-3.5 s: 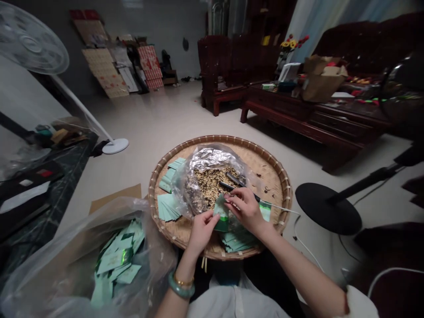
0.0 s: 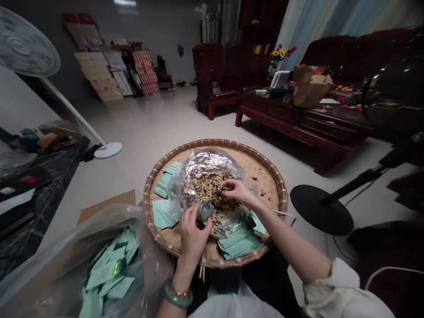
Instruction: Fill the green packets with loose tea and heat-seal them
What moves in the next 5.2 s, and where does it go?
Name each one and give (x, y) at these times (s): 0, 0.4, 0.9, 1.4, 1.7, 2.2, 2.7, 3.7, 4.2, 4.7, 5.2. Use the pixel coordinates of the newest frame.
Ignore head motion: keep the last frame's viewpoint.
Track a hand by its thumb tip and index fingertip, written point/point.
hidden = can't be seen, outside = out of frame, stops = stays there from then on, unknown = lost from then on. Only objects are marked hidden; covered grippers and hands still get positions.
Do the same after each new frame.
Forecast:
green tea packet: (205, 213) (207, 211) (210, 209) (210, 209) (210, 209) (209, 210) (210, 209) (210, 214) (215, 208) (218, 213) (218, 221)
left hand: (206, 218)/(201, 203) (209, 215)/(203, 200) (211, 212)/(207, 196) (212, 212)/(208, 196) (211, 212)/(208, 196) (210, 212)/(207, 197) (211, 212)/(207, 197) (215, 215)/(205, 199) (216, 217)/(213, 205) (219, 226)/(217, 220) (216, 214)/(216, 214)
right hand: (222, 194)/(220, 189) (223, 190)/(222, 184) (220, 199)/(213, 193) (220, 199)/(214, 198) (220, 198)/(209, 194) (220, 192)/(213, 189) (218, 199)/(213, 199) (214, 210)/(211, 207) (226, 197)/(221, 198) (225, 204)/(233, 208) (219, 212)/(219, 205)

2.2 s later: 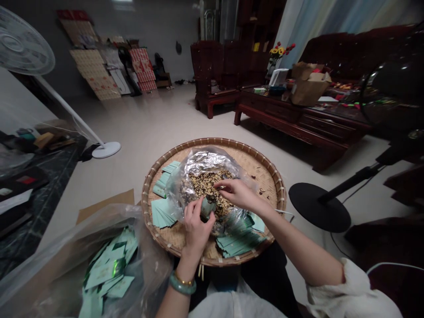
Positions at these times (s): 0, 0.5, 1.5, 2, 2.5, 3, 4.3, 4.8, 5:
green tea packet: (207, 208) (208, 208) (208, 212) (214, 207) (216, 211) (216, 219) (213, 223) (217, 223) (216, 215)
black handheld heat sealer: (237, 191) (237, 191) (237, 191) (237, 191) (237, 191) (237, 191) (234, 191) (227, 202) (229, 198)
left hand: (208, 211)/(205, 196) (210, 211)/(205, 196) (213, 214)/(203, 198) (215, 216)/(211, 204) (217, 225)/(216, 219) (214, 213)/(215, 213) (223, 223)/(218, 218) (226, 226)/(223, 218) (222, 221)/(221, 219)
right hand: (219, 191)/(211, 188) (216, 198)/(211, 197) (212, 209)/(209, 205) (224, 196)/(219, 197) (223, 203)/(231, 207) (217, 211)/(218, 204) (231, 198)/(227, 188) (226, 207)/(222, 203) (227, 203)/(224, 199)

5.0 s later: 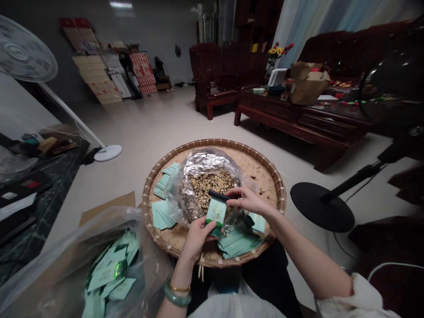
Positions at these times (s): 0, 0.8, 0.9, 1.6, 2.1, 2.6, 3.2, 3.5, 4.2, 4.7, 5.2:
black handheld heat sealer: (227, 199) (229, 198) (229, 198) (229, 198) (234, 194) (241, 201) stops
left hand: (220, 222)/(220, 220) (213, 218)/(213, 219) (212, 218)/(212, 218) (211, 218)/(211, 218) (211, 220)/(211, 221) (216, 224)/(217, 224) (167, 221)/(161, 210) (214, 236)/(217, 224) (208, 227)/(215, 226) (211, 233)/(220, 231) (212, 230)/(216, 228)
right hand: (226, 204)/(223, 200) (226, 203)/(224, 196) (226, 204)/(223, 196) (226, 204)/(224, 197) (232, 191)/(232, 185) (216, 196)/(228, 205) (222, 218)/(227, 222) (243, 226)/(239, 228) (239, 246)/(231, 232) (235, 233)/(228, 222) (238, 235)/(230, 229)

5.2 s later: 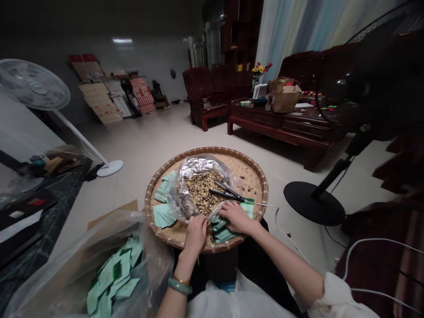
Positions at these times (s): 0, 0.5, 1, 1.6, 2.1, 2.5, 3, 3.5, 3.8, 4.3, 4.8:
stack of green packets: (223, 223) (226, 202) (202, 185) (196, 170) (201, 171) (200, 175) (196, 178) (192, 180) (195, 177) stops
plastic bag of loose tea: (203, 189) (201, 191) (198, 197) (203, 197) (201, 190) (194, 197) (196, 203) (197, 204) stops
left hand: (205, 220)/(209, 219) (205, 224)/(207, 228) (204, 225)/(208, 228) (185, 184)/(177, 175) (178, 181)/(178, 185) unknown
right hand: (227, 223)/(221, 218) (228, 203)/(228, 197) (203, 181)/(205, 177) (197, 174)/(198, 165) (202, 177)/(202, 170) (202, 181)/(200, 173) (203, 184)/(195, 178) (196, 185)/(196, 176) (204, 177)/(207, 169) (209, 180)/(207, 176) (208, 184)/(206, 178)

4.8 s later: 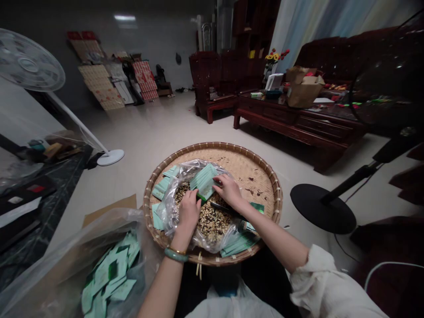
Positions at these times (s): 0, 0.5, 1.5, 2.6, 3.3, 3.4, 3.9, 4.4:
green tea packet: hidden hidden hidden (195, 191) (206, 195) (208, 194) (205, 211) (206, 216)
left hand: (198, 199)/(200, 191) (198, 198)/(199, 196) (184, 185)/(184, 175) (191, 189)/(186, 177) (204, 221)/(209, 208) (199, 220)/(200, 200) (196, 223)/(197, 210) (204, 226)/(200, 207)
right hand: (215, 187)/(213, 181) (214, 190)/(208, 181) (212, 195)/(210, 196) (201, 186)/(201, 187) (207, 183)/(209, 182) (212, 182)/(214, 183) (216, 206)/(212, 207) (214, 211)/(214, 216)

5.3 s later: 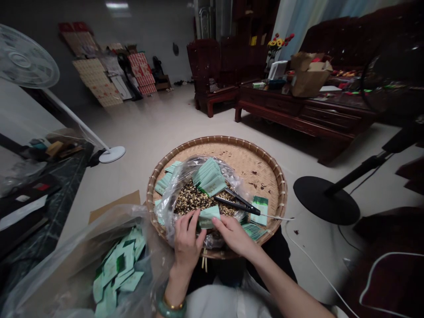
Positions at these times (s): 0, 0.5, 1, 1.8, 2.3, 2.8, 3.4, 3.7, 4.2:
green tea packet: (208, 217) (203, 222) (198, 216) (198, 215) (201, 212) (200, 211) stops
left hand: (202, 226)/(201, 210) (203, 225)/(200, 212) (201, 221)/(193, 208) (200, 221)/(193, 209) (202, 219)/(197, 205) (205, 215)/(199, 201) (201, 214)/(193, 201) stops
right hand: (211, 218)/(207, 227) (223, 215)/(215, 222) (227, 216)/(215, 200) (223, 219)/(217, 212) (221, 202)/(216, 197) (208, 203)/(202, 197) (218, 207)/(212, 202) (217, 216)/(212, 211) (221, 205)/(221, 203)

